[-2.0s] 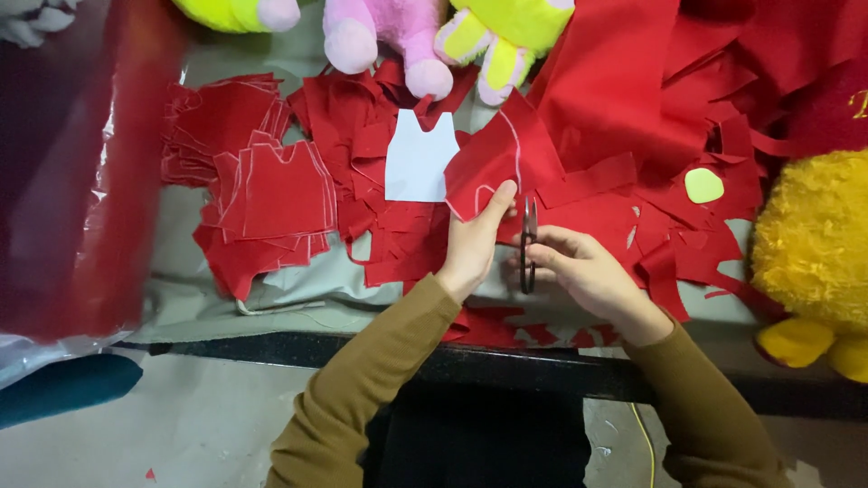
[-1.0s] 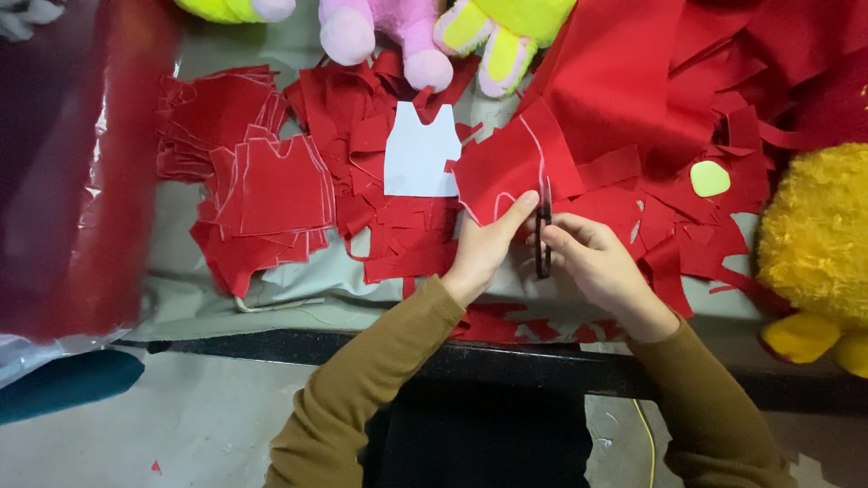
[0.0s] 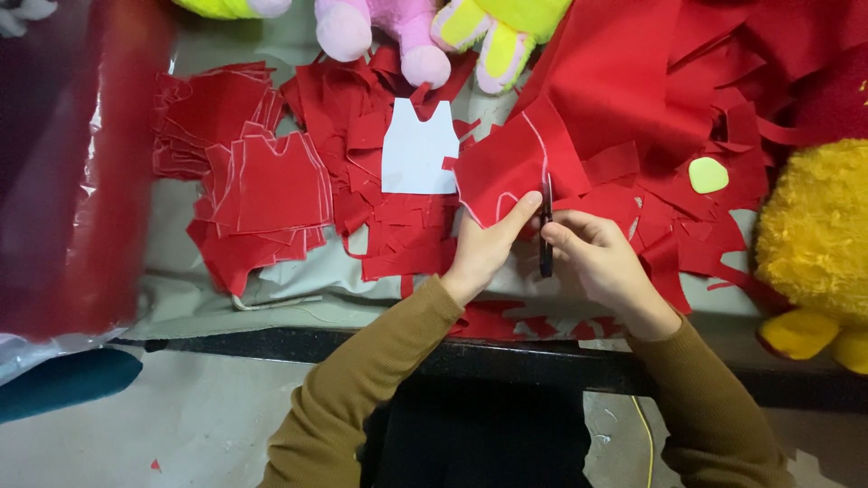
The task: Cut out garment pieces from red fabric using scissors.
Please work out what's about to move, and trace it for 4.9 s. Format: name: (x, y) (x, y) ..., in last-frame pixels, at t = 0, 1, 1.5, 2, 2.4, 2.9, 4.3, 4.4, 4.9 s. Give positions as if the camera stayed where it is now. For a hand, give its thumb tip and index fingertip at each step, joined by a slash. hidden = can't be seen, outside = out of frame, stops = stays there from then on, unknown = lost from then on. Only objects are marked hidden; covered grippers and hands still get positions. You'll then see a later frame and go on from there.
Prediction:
black thread snip scissors: (547, 224) (550, 227) (548, 227) (553, 222) (564, 215) (569, 211) (574, 209) stops
chalk-outlined red fabric piece: (513, 164) (516, 162) (516, 163) (523, 166) (520, 167) (528, 172) stops
left hand: (540, 197)/(519, 174) (543, 199)/(519, 171) (542, 198)/(519, 174) (550, 200)/(530, 176) (551, 205)/(530, 179) (559, 213)/(542, 189) (570, 225)/(559, 203) (570, 225)/(559, 202) (566, 221)/(553, 192)
right hand: (548, 230)/(539, 228) (548, 226)/(539, 224) (544, 227)/(537, 226) (555, 216)/(549, 224) (570, 209)/(567, 233) (574, 209)/(576, 231) (575, 208)/(581, 229) (576, 206)/(582, 227) (577, 205)/(578, 218)

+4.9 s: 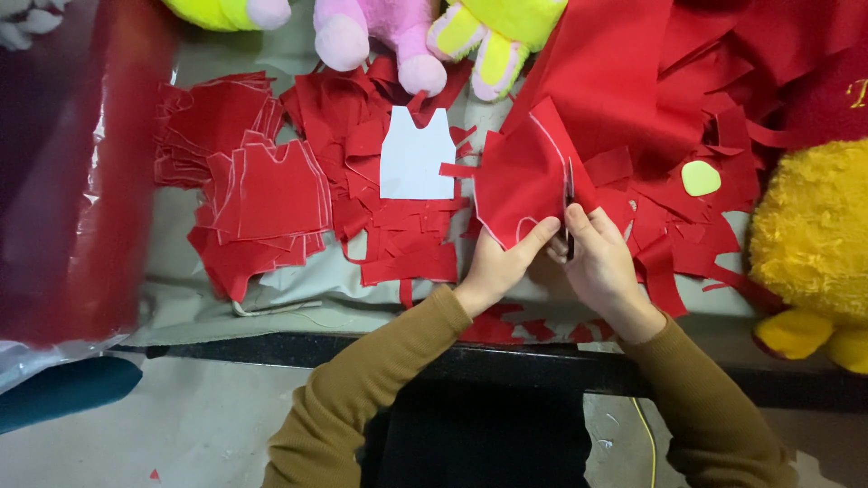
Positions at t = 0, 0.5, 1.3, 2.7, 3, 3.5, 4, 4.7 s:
black thread snip scissors: (570, 209) (572, 205) (579, 205) (553, 240) (556, 241) (555, 240) (550, 245) (541, 251)
chalk-outlined red fabric piece: (523, 178) (526, 178) (520, 175) (515, 234) (518, 237) (515, 235) (518, 242) (516, 249)
left hand: (559, 222)/(546, 194) (560, 225)/(546, 195) (557, 221)/(540, 185) (522, 231)/(521, 214) (516, 229)/(520, 182) (515, 227)/(513, 206) (519, 244)/(517, 227) (515, 249)/(520, 238)
right hand: (570, 207)/(571, 219) (573, 204)/(579, 230) (582, 200)/(581, 216) (558, 248)/(551, 264) (565, 246)/(572, 268) (558, 240)/(569, 262) (559, 242)/(568, 273) (546, 252)/(569, 278)

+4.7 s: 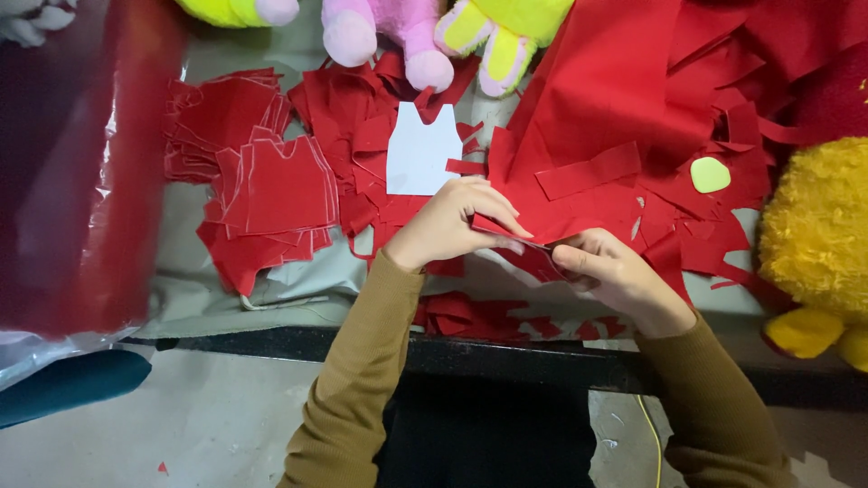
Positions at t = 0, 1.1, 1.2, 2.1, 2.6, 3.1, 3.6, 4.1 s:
chalk-outlined red fabric piece: (522, 249) (531, 250) (532, 252) (533, 242) (539, 250) stops
left hand: (521, 249)/(527, 239) (528, 241)/(527, 229) (528, 242)/(528, 231) (531, 236)/(530, 213) (532, 244)/(532, 236) (531, 236)/(536, 226) (534, 243)/(542, 240) (530, 243)/(538, 234)
right hand: (553, 253)/(576, 279) (563, 244)/(585, 275) (560, 246)/(586, 276) (569, 242)/(589, 265) (565, 245)/(582, 270) (563, 245)/(565, 268) (564, 247)/(558, 269) (559, 250)/(565, 273)

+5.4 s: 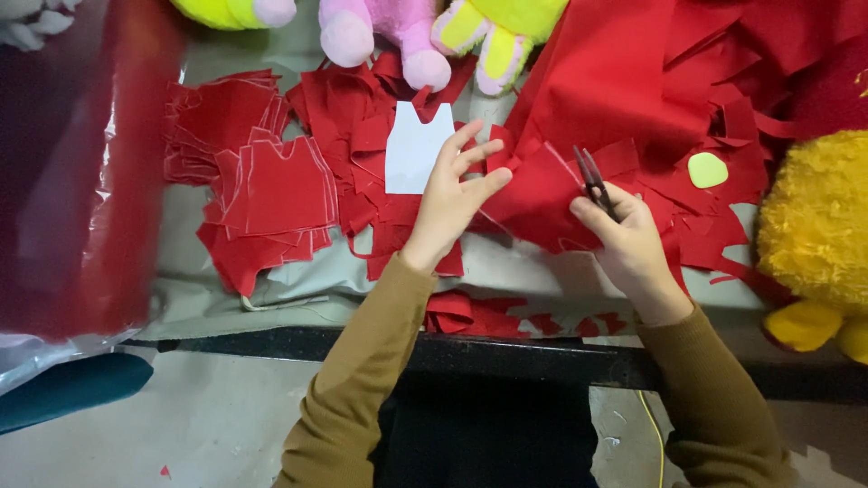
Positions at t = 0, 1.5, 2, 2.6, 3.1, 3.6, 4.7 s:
black thread snip scissors: (595, 187) (557, 200) (557, 200) (557, 199) (557, 200) (555, 200) (593, 191)
chalk-outlined red fabric piece: (540, 202) (536, 244) (537, 244) (538, 244) (540, 243) (539, 244) (521, 204)
left hand: (510, 172)/(480, 126) (543, 199)/(540, 198) (544, 198)/(540, 196) (542, 198)/(540, 197) (543, 198)/(539, 197) (544, 199)/(541, 199) (505, 167)/(509, 163)
right hand: (578, 207)/(579, 206) (567, 205)/(540, 218) (567, 205)/(543, 224) (569, 207)/(546, 226) (572, 208)/(550, 229) (568, 207)/(549, 229) (565, 217)/(572, 202)

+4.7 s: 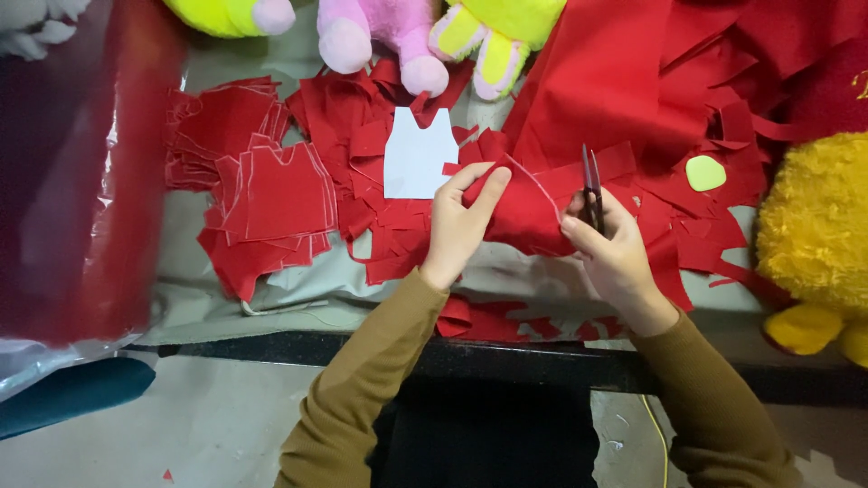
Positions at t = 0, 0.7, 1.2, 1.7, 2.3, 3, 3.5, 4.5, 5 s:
black thread snip scissors: (593, 194) (618, 183) (629, 182) (655, 180) (651, 181) (639, 185) (582, 198) (598, 201) (548, 222)
chalk-outlined red fabric piece: (521, 207) (525, 200) (532, 195) (553, 198) (550, 198) (542, 216) (527, 233) (518, 189) (491, 191)
left hand: (503, 171)/(507, 167) (523, 177)/(512, 171) (516, 171)/(514, 165) (521, 182)/(519, 166) (519, 185)/(518, 167) (532, 210)/(532, 190) (525, 206)/(523, 194) (539, 209)/(513, 176) (517, 192)/(495, 159)
right hand: (565, 220)/(572, 205) (597, 208)/(596, 191) (590, 198)/(603, 187) (621, 185)/(631, 182) (615, 187)/(625, 185) (602, 196)/(612, 192) (573, 214)/(566, 213) (569, 219)/(579, 223) (553, 227)/(534, 242)

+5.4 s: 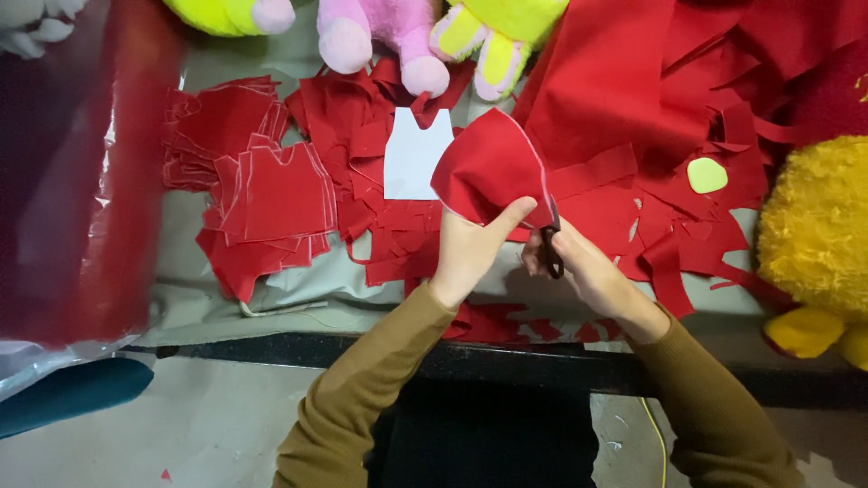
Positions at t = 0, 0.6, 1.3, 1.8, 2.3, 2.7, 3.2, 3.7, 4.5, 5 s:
black thread snip scissors: (552, 240) (564, 225) (561, 228) (564, 225) (568, 221) (563, 219) stops
left hand: (532, 197)/(498, 159) (532, 202)/(498, 163) (533, 204)/(494, 165) (538, 206)/(503, 168) (543, 209)/(505, 167) (542, 211)/(508, 173) (545, 211)/(514, 177) (538, 206)/(511, 177) (547, 213)/(518, 179) (545, 214)/(518, 182)
right hand: (555, 236)/(530, 245) (567, 223)/(553, 239) (563, 224)/(549, 241) (567, 222)/(553, 240) (571, 219)/(558, 238) (569, 223)/(559, 243) stops

